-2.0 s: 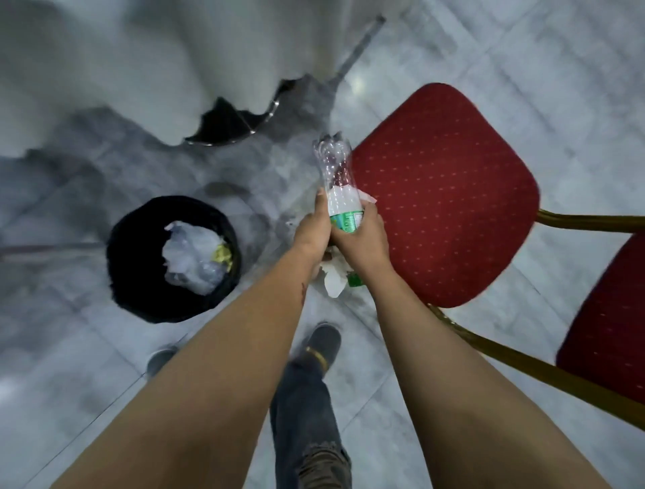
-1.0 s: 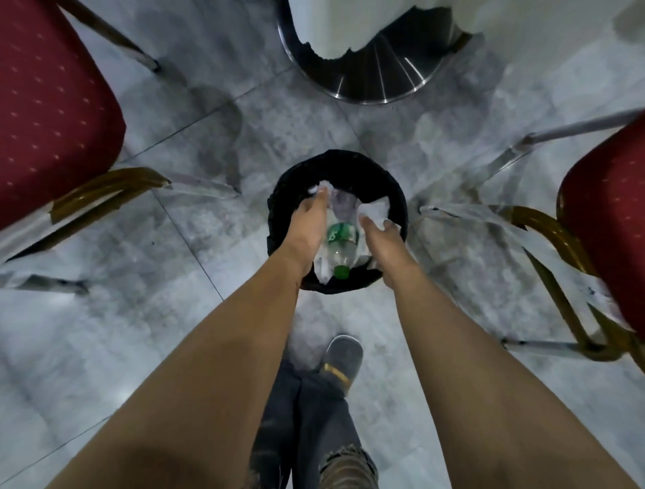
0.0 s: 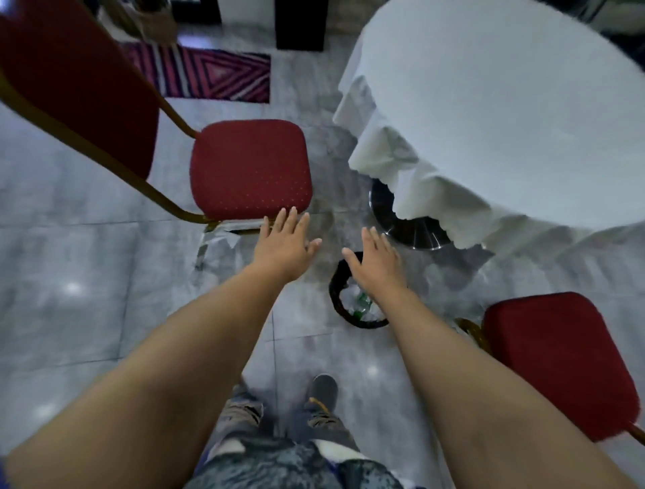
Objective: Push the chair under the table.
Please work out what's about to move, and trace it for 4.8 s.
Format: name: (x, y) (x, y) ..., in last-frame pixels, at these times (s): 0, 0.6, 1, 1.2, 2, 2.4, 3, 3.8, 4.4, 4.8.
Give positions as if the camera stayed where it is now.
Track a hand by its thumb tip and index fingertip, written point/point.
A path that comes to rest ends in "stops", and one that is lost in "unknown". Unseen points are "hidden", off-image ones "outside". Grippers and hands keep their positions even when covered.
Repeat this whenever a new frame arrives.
red padded chair with gold frame: (207, 161) (207, 161) (207, 161) (207, 161) (26, 46) (23, 33) (127, 31) (230, 24) (226, 13) (231, 21)
left hand: (313, 234)/(299, 208) (43, 165)/(32, 136) outside outside outside outside outside outside outside outside
right hand: (342, 246)/(362, 223) (113, 225)/(145, 196) (6, 159)/(38, 131) outside outside outside (90, 26)/outside (207, 24)/outside (218, 12)/outside (242, 50)/(270, 41)

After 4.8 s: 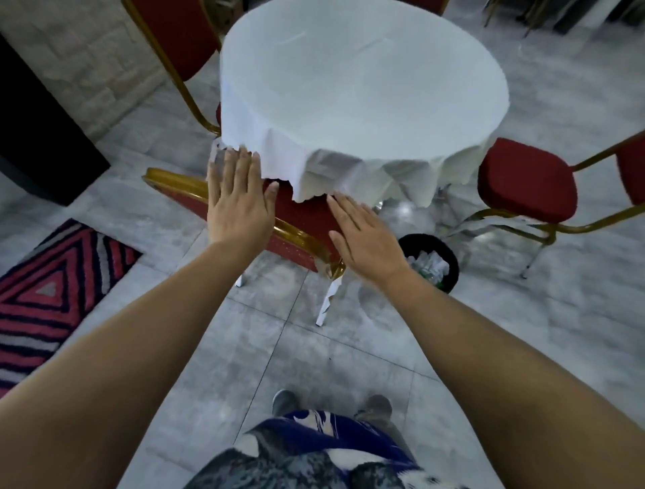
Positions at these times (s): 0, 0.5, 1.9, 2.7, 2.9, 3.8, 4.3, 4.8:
red padded chair with gold frame: (290, 222) (288, 248) stops
red padded chair with gold frame: (554, 192) (554, 192) (554, 192) (627, 161) (619, 164) (570, 156) (513, 140) (490, 138)
left hand: (277, 180)/(254, 153) (475, 219)/(457, 196) outside outside outside outside outside outside/(642, 59)
right hand: (339, 229)/(339, 198) (527, 251)/(537, 229) outside outside outside outside outside outside/(628, 32)

